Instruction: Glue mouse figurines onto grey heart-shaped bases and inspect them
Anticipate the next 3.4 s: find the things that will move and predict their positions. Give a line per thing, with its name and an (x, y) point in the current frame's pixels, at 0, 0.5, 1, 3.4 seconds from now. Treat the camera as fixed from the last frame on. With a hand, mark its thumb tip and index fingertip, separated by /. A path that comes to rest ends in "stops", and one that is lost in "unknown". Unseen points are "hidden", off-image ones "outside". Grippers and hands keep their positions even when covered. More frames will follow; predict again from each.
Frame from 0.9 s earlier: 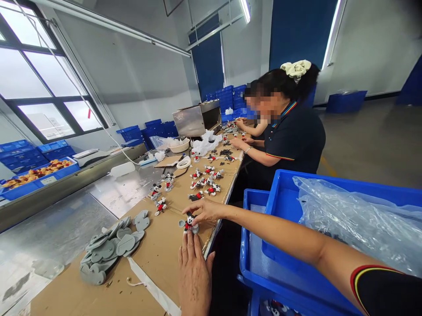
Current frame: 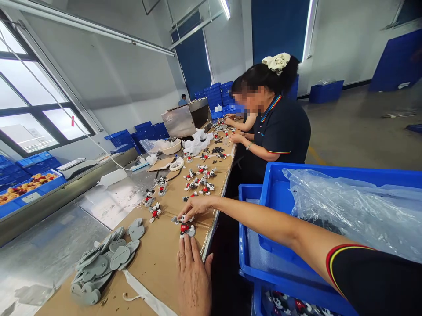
left hand: (204, 251)/(193, 237) (204, 251)/(193, 238) (193, 253)/(187, 242) unknown
right hand: (184, 224)/(178, 220) (196, 236)/(177, 209) (191, 235)/(182, 217) (189, 234)/(189, 226)

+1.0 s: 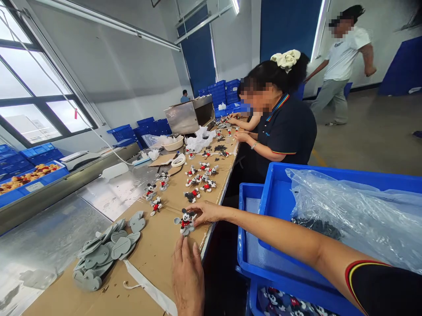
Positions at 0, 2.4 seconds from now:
right hand: (191, 230)/(182, 212) (190, 228)/(190, 221)

